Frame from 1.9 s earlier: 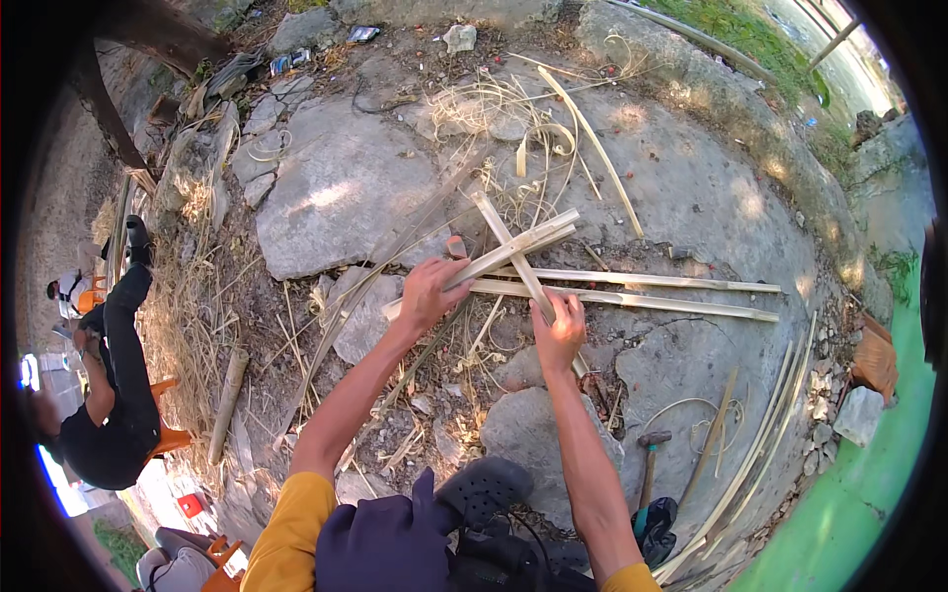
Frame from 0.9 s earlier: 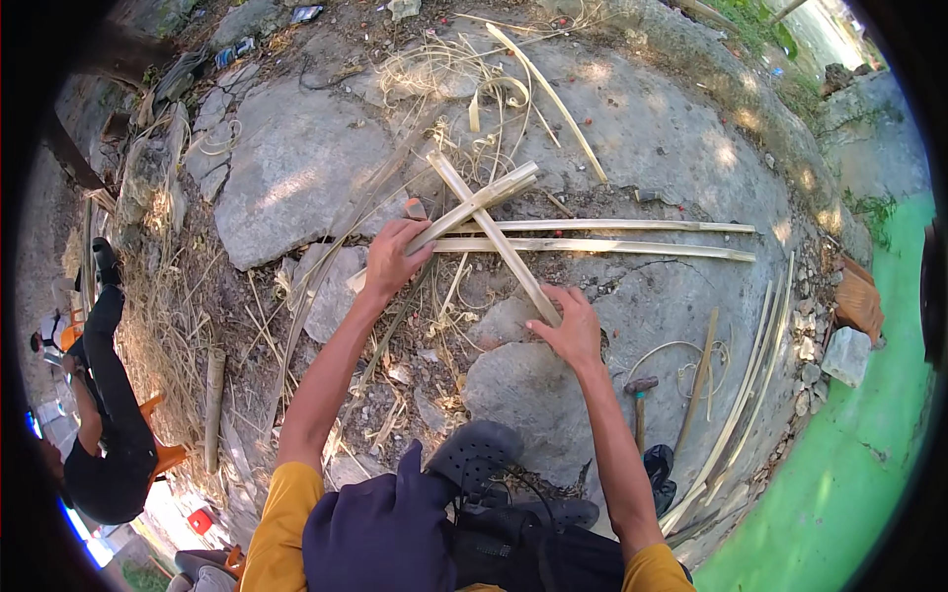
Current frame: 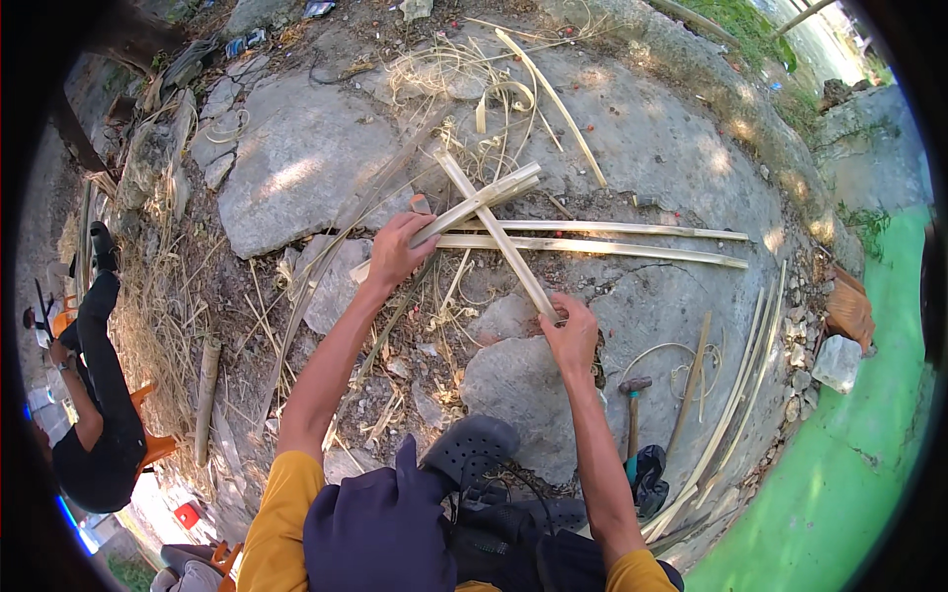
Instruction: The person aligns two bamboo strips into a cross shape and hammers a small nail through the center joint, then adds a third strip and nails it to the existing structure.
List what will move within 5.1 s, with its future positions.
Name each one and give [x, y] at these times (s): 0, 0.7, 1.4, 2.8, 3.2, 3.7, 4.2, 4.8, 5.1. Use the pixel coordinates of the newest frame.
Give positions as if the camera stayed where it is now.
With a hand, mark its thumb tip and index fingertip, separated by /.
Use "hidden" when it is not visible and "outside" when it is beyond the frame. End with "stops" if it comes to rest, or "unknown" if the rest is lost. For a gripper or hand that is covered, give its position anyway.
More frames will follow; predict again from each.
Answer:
pale bamboo strip with a knot: [446, 219] [446, 221] [447, 223] [450, 223] [450, 223] [452, 218] [503, 306] [520, 381] [524, 382]
plain flat bamboo strip: [501, 237] [498, 235] [501, 237] [500, 238] [499, 237] [500, 234] [548, 322] [552, 397] [552, 399]
left hand: [436, 233]/[432, 214] [436, 235]/[433, 215] [437, 238]/[434, 215] [435, 237]/[435, 214] [436, 238]/[436, 214] [434, 234]/[435, 211] [475, 320]/[486, 298] [490, 387]/[508, 370] [494, 386]/[511, 372]
right hand: [543, 314]/[553, 295] [539, 310]/[550, 295] [492, 239]/[505, 217] [493, 240]/[503, 222] [494, 241]/[502, 222] [493, 235]/[503, 215] [544, 336]/[558, 315] [545, 414]/[562, 401] [543, 413]/[563, 401]

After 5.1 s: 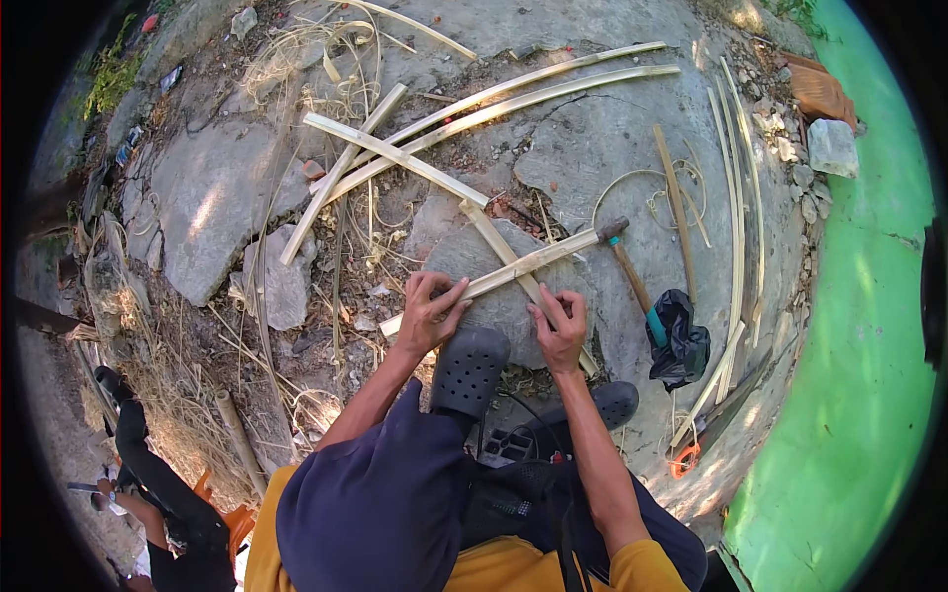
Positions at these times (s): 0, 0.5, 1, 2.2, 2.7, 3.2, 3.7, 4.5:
pale bamboo strip with a knot: [490, 281] [493, 281] [513, 260] [518, 250] stops
plain flat bamboo strip: [530, 286] [533, 282] [548, 269] [552, 261] stops
left hand: [464, 299]/[470, 276] [468, 300]/[473, 276] [489, 280]/[494, 256] [492, 269]/[499, 245] stops
right hand: [530, 305]/[542, 283] [535, 304]/[545, 282] [545, 289]/[560, 269] [546, 280]/[563, 260] [560, 279]/[565, 264] [552, 278]/[566, 264] stops

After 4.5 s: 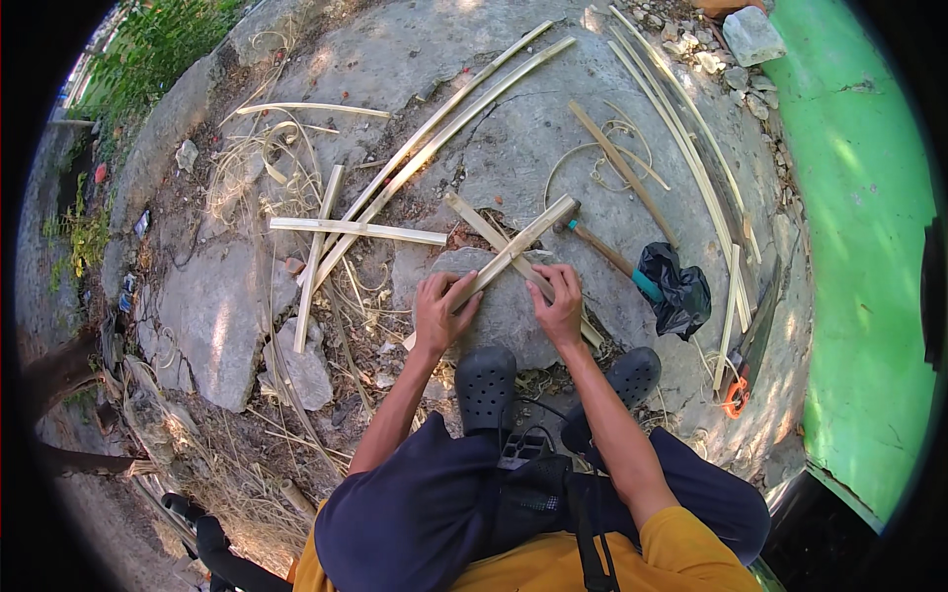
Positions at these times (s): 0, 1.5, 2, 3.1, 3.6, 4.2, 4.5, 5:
plain flat bamboo strip: [526, 268] hidden [524, 269] [514, 257] stops
hammer with wood and teal handle: [610, 256] [610, 256] [610, 256] [610, 256] [611, 240] [588, 304] [588, 305] [591, 296]
left hand: [477, 293]/[474, 268] [494, 280]/[490, 253] [493, 280]/[494, 251] [501, 279]/[502, 251] [496, 289]/[495, 253] [501, 279]/[484, 243] stops

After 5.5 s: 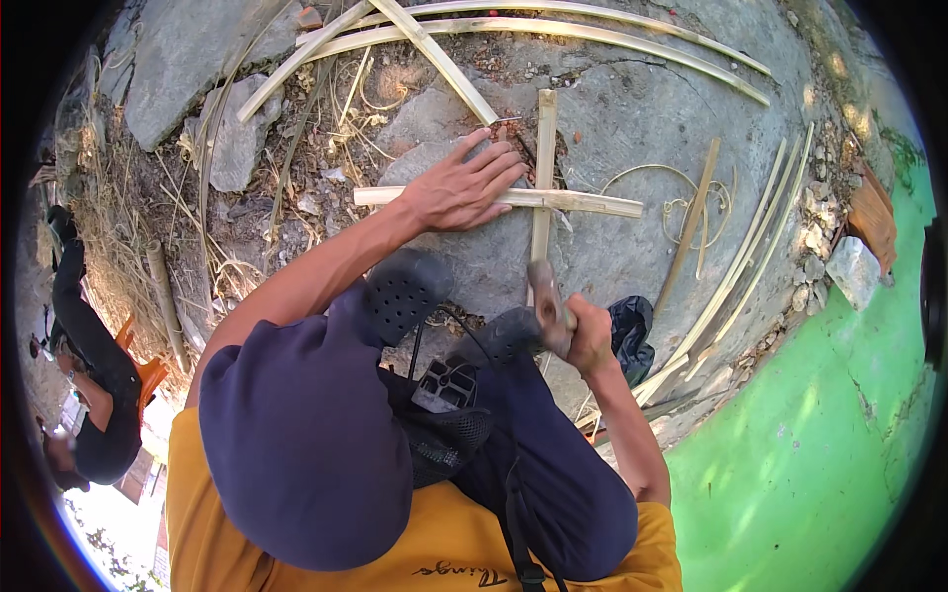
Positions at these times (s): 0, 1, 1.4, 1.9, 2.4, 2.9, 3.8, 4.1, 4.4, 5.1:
hammer with wood and teal handle: [570, 318] [553, 289] [565, 335] [565, 305] [573, 295] [574, 294] [572, 310] [579, 317] [570, 268] [635, 297]
left hand: [504, 201]/[520, 161] [500, 204]/[516, 164] [499, 200]/[515, 160] [497, 200]/[512, 163] [499, 205]/[518, 167] [498, 204]/[515, 168] [498, 197]/[515, 161] [499, 193]/[515, 158] [500, 200]/[516, 162] [480, 214]/[514, 181]
right hand: [550, 303]/[554, 289] [544, 306]/[548, 296] [552, 308]/[558, 299] [557, 298]/[563, 290] [560, 297]/[567, 291] [562, 292]/[567, 283] [564, 291]/[571, 285] [562, 312]/[571, 301] [567, 280]/[574, 273] [626, 292]/[614, 289]

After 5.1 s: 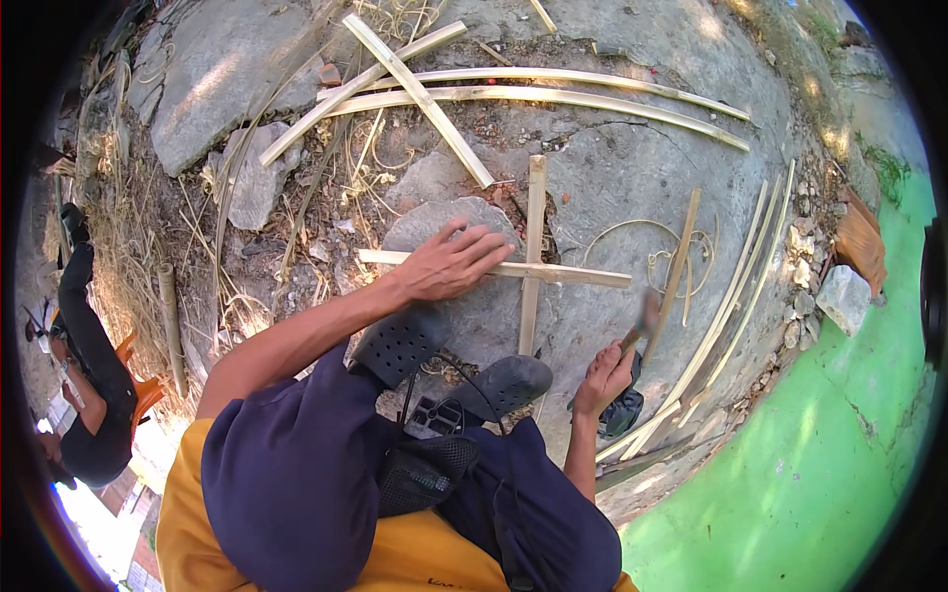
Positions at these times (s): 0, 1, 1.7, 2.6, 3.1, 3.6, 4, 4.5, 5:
pale bamboo strip with a knot: [495, 268] [501, 255] [497, 240] [499, 249] stops
hammer with wood and teal handle: [625, 346] [604, 316] [600, 325] [573, 315] [541, 324] [550, 317] [561, 352] [565, 338] [556, 318]
left hand: [481, 270]/[511, 240] [461, 264]/[466, 313] [505, 252]/[504, 231] [502, 259]/[493, 241] [507, 261]/[508, 211] [498, 265]/[508, 214] [497, 264]/[505, 215] unknown
right hand: [616, 342]/[605, 340] [597, 313]/[588, 316] [592, 328]/[587, 322] [564, 320]/[565, 314] [537, 330]/[542, 321] [544, 326]/[548, 321] [546, 345]/[550, 336] [552, 335]/[558, 329] [546, 322]/[557, 319]

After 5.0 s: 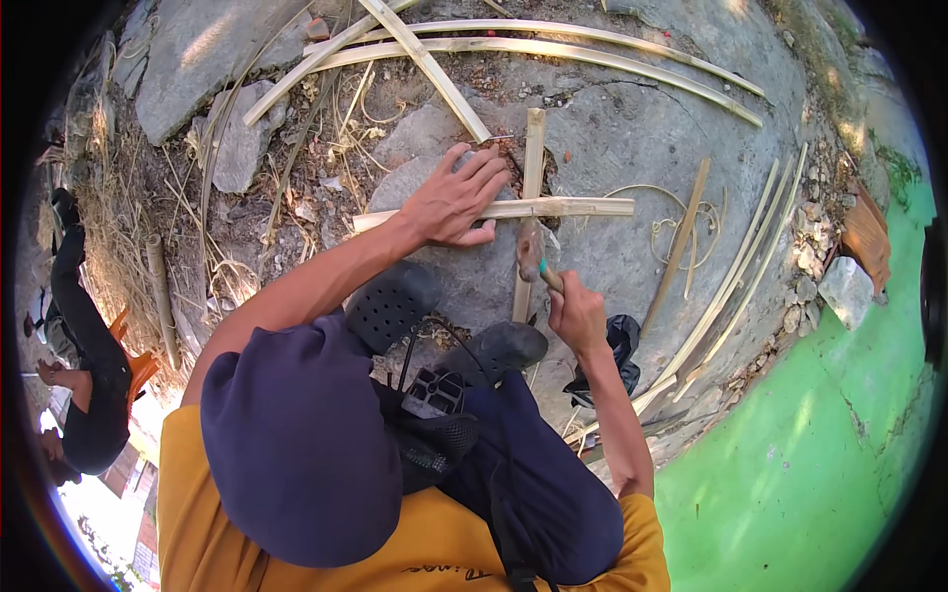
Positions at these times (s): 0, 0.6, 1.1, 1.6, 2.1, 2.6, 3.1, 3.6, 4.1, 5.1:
pale bamboo strip with a knot: [493, 210] [495, 214] [496, 207] [497, 209] [498, 208] [496, 198] [494, 202] [497, 207] [486, 260] [480, 203]
hammer with wood and teal handle: [554, 281] [561, 293] [563, 317] [556, 286] [562, 282] [557, 299] [566, 320] [615, 314] [610, 289] [584, 284]
left hand: [490, 223]/[501, 170] [491, 225]/[503, 174] [490, 219]/[503, 169] [493, 220]/[505, 171] [492, 216]/[506, 170] [490, 212]/[504, 166] [488, 212]/[504, 168] [488, 218]/[504, 183] [470, 252]/[504, 238] [479, 206]/[480, 202]
right hand: [543, 285]/[555, 282] [554, 296]/[556, 291] [546, 312]/[553, 304] [546, 285]/[557, 283] [554, 284]/[560, 284] [540, 303]/[547, 296] [542, 290]/[550, 286] [605, 312]/[593, 308] [606, 282]/[612, 283] [552, 267]/[577, 277]

